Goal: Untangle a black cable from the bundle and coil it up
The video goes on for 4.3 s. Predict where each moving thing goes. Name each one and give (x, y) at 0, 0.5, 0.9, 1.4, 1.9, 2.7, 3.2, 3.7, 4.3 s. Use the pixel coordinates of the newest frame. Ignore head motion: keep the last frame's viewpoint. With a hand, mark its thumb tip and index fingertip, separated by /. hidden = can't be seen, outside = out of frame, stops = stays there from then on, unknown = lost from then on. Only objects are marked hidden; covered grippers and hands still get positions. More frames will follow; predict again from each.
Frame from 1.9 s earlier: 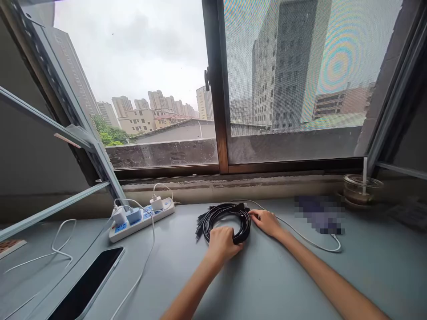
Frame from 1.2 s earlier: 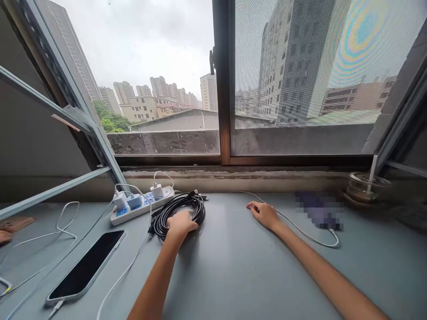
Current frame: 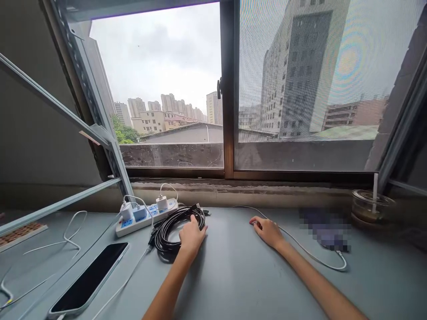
black HDMI cable: (180, 224) (180, 224) (180, 224) (168, 194) (210, 180) (224, 165) (251, 181) (258, 168) (248, 172)
left hand: (203, 227)/(195, 222) (198, 221)/(197, 226) (201, 213)/(197, 223) (169, 194)/(174, 196) (193, 160)/(200, 159) (191, 153)/(195, 155) (172, 156)/(189, 167) (116, 164)/(141, 184) (184, 155)/(188, 190)
right hand: (256, 224)/(251, 224) (255, 225)/(250, 225) (255, 224)/(250, 226) (255, 225)/(250, 225) (254, 217)/(252, 227) (294, 165)/(267, 169) (403, 150)/(356, 149) outside (300, 150)/(309, 173)

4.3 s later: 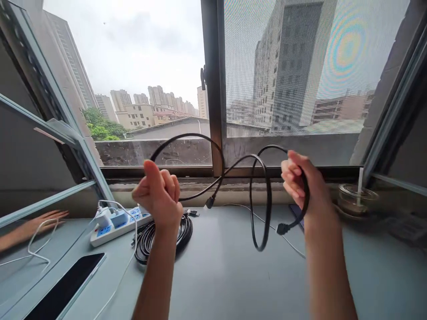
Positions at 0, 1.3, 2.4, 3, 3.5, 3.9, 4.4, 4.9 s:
black HDMI cable: (230, 178) (249, 196) (245, 192) (248, 182) (237, 189) (241, 186) (234, 174) (244, 191)
left hand: (147, 162)/(159, 201) (224, 243)/(212, 237) (161, 162)/(181, 175) (222, 171)/(220, 177) (218, 172)/(236, 175) (208, 169)/(211, 147) (225, 165)/(221, 163) (233, 175)/(220, 176)
right hand: (289, 151)/(298, 175) (262, 162)/(255, 159) (271, 159)/(262, 167) (285, 155)/(276, 153) (238, 190)/(237, 166) (266, 160)/(262, 158) (236, 178)/(238, 160) (252, 166)/(243, 165)

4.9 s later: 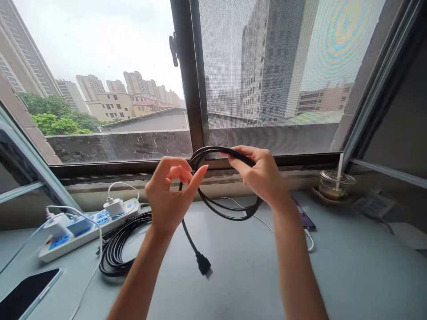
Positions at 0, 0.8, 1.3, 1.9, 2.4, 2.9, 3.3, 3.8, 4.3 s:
black HDMI cable: (220, 188) (209, 180) (215, 191) (184, 176) (181, 173) (184, 178) (184, 180) (173, 178) (164, 177)
left hand: (207, 169)/(190, 172) (186, 165)/(180, 186) (199, 174)/(197, 194) (209, 179)/(218, 185) (182, 171)/(184, 160) (183, 165)/(191, 186) (183, 158)/(180, 189) (179, 160)/(193, 158) (184, 171)/(182, 171)
right hand: (230, 159)/(221, 158) (203, 177)/(200, 154) (221, 168)/(214, 141) (209, 181)/(210, 160) (207, 171)/(225, 141) (216, 165)/(217, 150) (218, 165)/(213, 156) (206, 168)/(217, 145) (203, 168)/(207, 161)

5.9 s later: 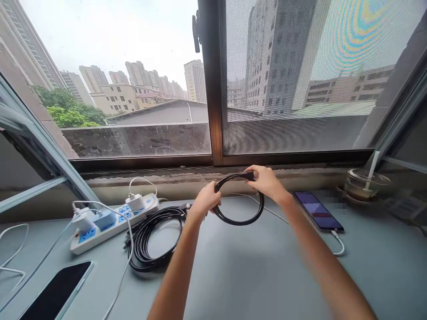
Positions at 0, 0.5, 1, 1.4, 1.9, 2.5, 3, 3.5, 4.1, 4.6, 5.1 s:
black HDMI cable: (238, 198) (230, 216) (228, 223) stops
black HDMI cable: hidden hidden (163, 237) (163, 237) (163, 237) (163, 237) (165, 238) (164, 233) (188, 202) (226, 209) (261, 191)
left hand: (219, 196)/(222, 192) (220, 207)/(216, 208) (186, 195)/(176, 207) (191, 208)/(180, 228) (186, 206)/(181, 227) (177, 205)/(178, 209) (170, 220)/(180, 211) (168, 216)/(169, 212) (189, 173)/(186, 168) (204, 161)/(203, 164) (195, 178)/(181, 169)
right hand: (246, 182)/(245, 175) (239, 203)/(242, 202) (243, 191)/(244, 189) (244, 182)/(243, 181) (246, 184)/(244, 183) (245, 186)/(244, 184) (249, 189)/(248, 186) (257, 192)/(257, 189) (226, 187)/(220, 187) (251, 166)/(253, 191) (314, 141)/(283, 145)

